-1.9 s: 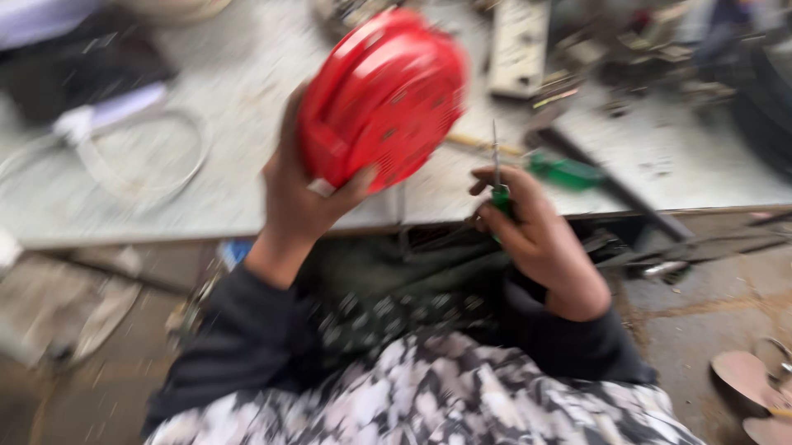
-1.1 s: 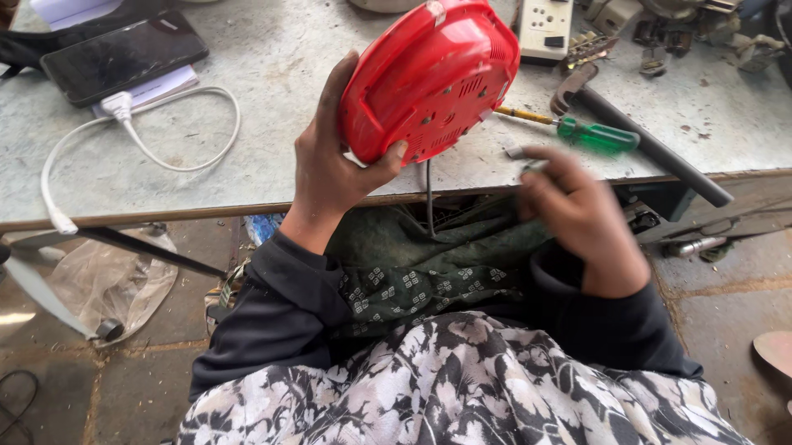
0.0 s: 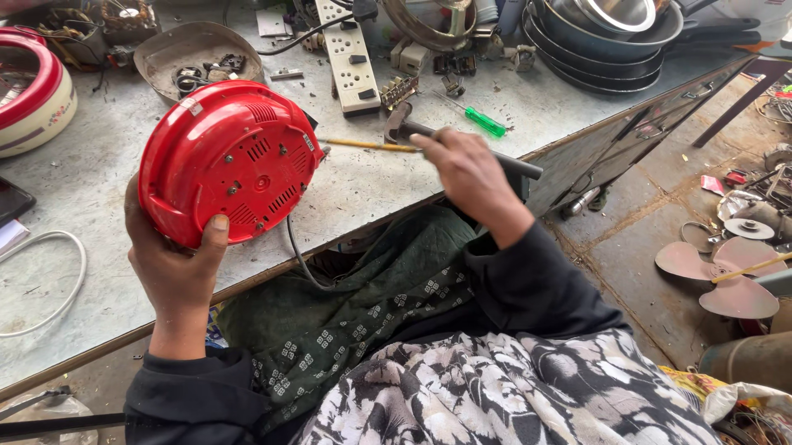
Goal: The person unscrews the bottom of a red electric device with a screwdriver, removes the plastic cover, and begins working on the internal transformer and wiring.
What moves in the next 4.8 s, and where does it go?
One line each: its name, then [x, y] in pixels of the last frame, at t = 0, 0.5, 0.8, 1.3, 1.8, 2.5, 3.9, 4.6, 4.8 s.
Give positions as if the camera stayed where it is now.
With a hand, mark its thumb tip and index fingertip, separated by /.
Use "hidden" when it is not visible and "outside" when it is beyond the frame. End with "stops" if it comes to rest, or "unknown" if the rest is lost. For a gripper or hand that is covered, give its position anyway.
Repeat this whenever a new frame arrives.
red plastic electric device: [229, 163] [220, 169] [218, 168] [221, 171] [243, 177] [237, 177] [242, 155] stops
long screwdriver with yellow shaft and green handle: [390, 147] [398, 111] [391, 138] [370, 164] [362, 163] [382, 157] [409, 212] [406, 220] [408, 218]
left hand: [225, 219]/[148, 178] [222, 220]/[143, 182] [217, 219]/[140, 180] [224, 223]/[145, 185] [242, 196]/[186, 125] [244, 199]/[173, 150] [237, 175]/[167, 130] [240, 172]/[164, 123] [241, 173]/[166, 123]
right hand: [435, 151]/[415, 133] [450, 165]/[436, 139] [417, 202]/[407, 160] [407, 217]/[392, 180] [404, 225]/[388, 185] [425, 236]/[414, 192] [475, 257]/[447, 226] [473, 262]/[449, 230] [476, 263]/[454, 227]

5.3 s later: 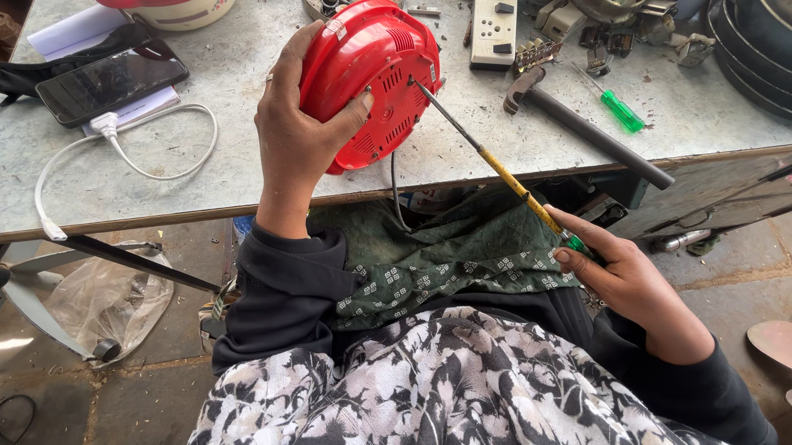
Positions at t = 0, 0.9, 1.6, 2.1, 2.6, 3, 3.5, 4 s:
long screwdriver with yellow shaft and green handle: [516, 187] [526, 191] [543, 174] [547, 131] [571, 145] [562, 129] [541, 160] [554, 162]
left hand: [366, 98]/[318, 30] [377, 113]/[333, 30] [386, 99]/[337, 23] [377, 90]/[318, 16] [378, 91]/[324, 16] [381, 89]/[322, 18] [363, 83]/[313, 22] [366, 92]/[322, 46]
right hand: [559, 259]/[553, 212] [598, 272]/[565, 227] [597, 253]/[576, 194] [618, 209]/[600, 155] [627, 221]/[614, 169] [625, 213]/[615, 166] [630, 233]/[592, 186] [644, 234]/[614, 204]

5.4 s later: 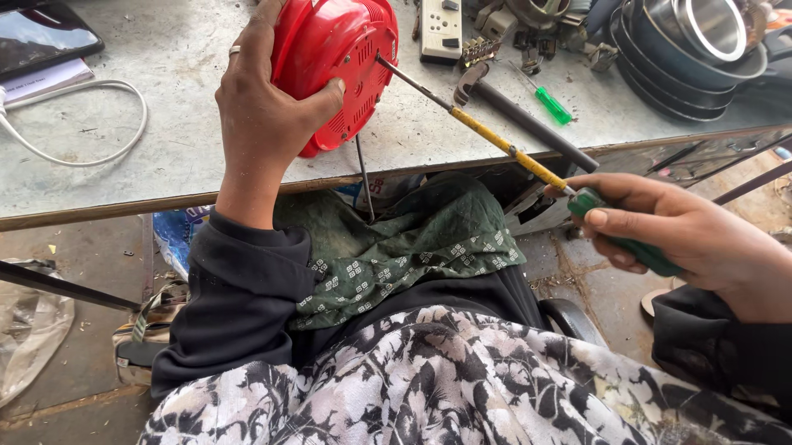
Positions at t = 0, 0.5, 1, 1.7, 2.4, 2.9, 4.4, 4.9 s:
red plastic electric device: [335, 66] [314, 64] [315, 71] [318, 83] [311, 71] [322, 55] [352, 97] [338, 99]
long screwdriver with yellow shaft and green handle: [507, 148] [508, 141] [502, 125] [523, 113] [508, 114] [519, 159] [488, 155] [446, 204]
left hand: [326, 89]/[275, 4] [306, 93]/[251, 25] unknown
right hand: [583, 217]/[559, 190] [565, 211]/[553, 150] [582, 195]/[549, 141] [617, 169]/[595, 137] [586, 166]/[565, 130] [553, 225]/[555, 183] [502, 237]/[503, 193] [483, 262]/[480, 219]

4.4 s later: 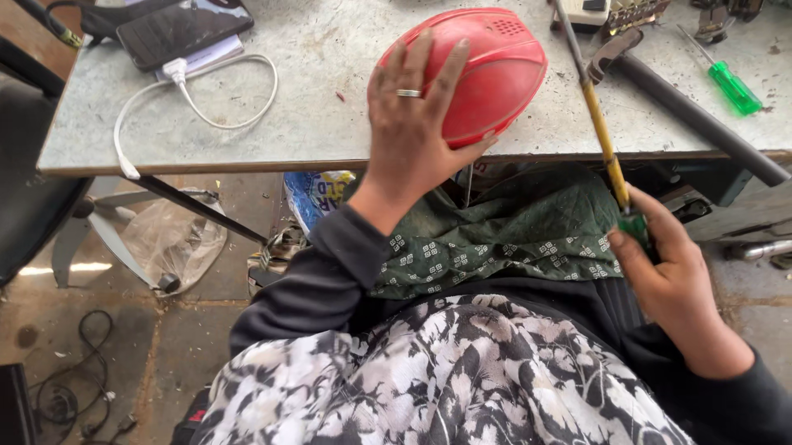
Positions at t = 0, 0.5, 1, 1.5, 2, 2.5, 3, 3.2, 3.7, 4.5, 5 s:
red plastic electric device: [464, 77] [451, 78] [452, 80] [451, 56] [454, 74] [460, 77] [447, 69] [446, 65] [403, 68] [367, 86] [367, 91]
long screwdriver with yellow shaft and green handle: [606, 146] [548, 193] [584, 223] [619, 197] [574, 71] stops
left hand: [490, 147]/[467, 49] [398, 155]/[386, 44] [409, 150]/[394, 58] [416, 101]/[380, 39] [417, 135]/[393, 46] [421, 153]/[384, 44] [446, 134]/[350, 42] [447, 133]/[337, 54] [351, 112]/[287, 45] [354, 166]/[271, 60] [341, 152]/[269, 64]
right hand: [611, 238]/[623, 189] [582, 261]/[587, 214] [636, 294]/[631, 241] [655, 275]/[664, 225] [617, 128]/[618, 103] [504, 120]/[541, 37] [514, 95]/[529, 27] [515, 79]/[531, 22] [454, 114]/[492, 63] [439, 136]/[449, 78] [435, 101]/[432, 69]

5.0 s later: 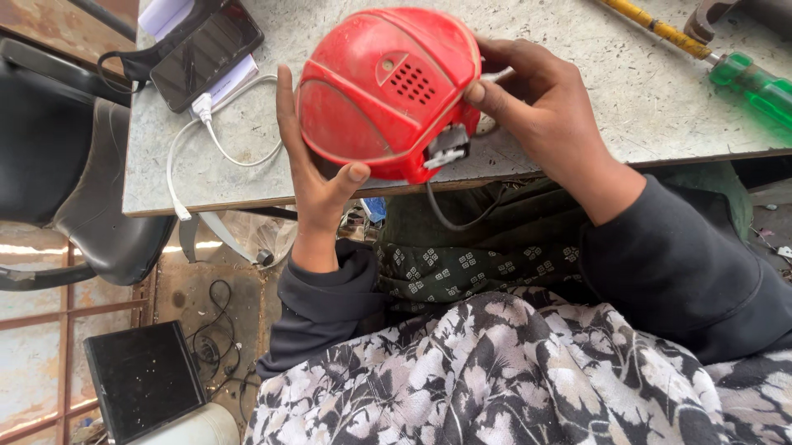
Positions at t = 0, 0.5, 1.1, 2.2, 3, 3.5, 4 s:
red plastic electric device: [389, 94] [397, 112] [388, 114] [336, 94] [392, 150] [449, 123] [439, 106]
left hand: [362, 177]/[283, 80] [409, 213]/[310, 83] [429, 179]/[400, 112] [247, 132]/[249, 83] [357, 211]/[334, 123] [432, 203]/[419, 83] [498, 178]/[494, 85]
right hand: [471, 92]/[470, 43] [452, 161]/[473, 36] [451, 179]/[484, 53] [431, 159]/[439, 32] [458, 122]/[445, 65] [486, 168]/[500, 115] [536, 123]/[524, 81]

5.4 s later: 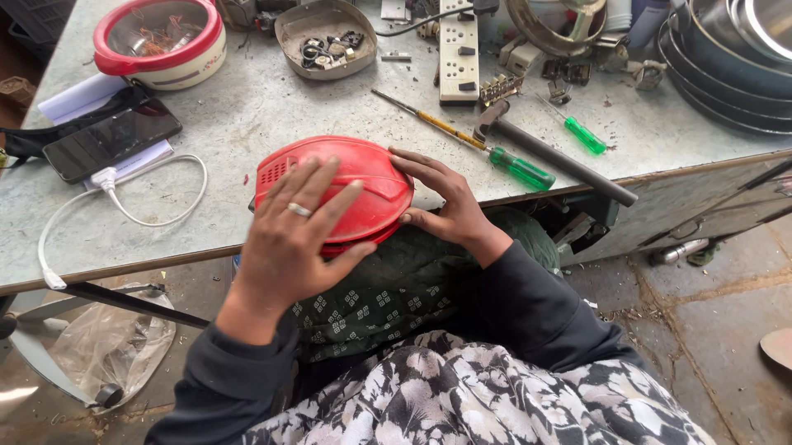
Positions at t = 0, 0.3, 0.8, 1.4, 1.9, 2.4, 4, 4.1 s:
red plastic electric device: [334, 192] [331, 191] [319, 190] [318, 199] [337, 203] [320, 207] [323, 323] [321, 323]
left hand: [372, 245]/[357, 184] [391, 230]/[375, 171] [360, 219]/[326, 166] [353, 236]/[315, 178] [339, 251]/[297, 181] [285, 252]/[275, 173] unknown
right hand: [398, 222]/[395, 157] [394, 226]/[397, 164] [405, 199]/[392, 155] [394, 185]/[366, 143] [394, 190]/[381, 149] [389, 240]/[393, 151] [327, 306]/[305, 254] [337, 325]/[308, 274]

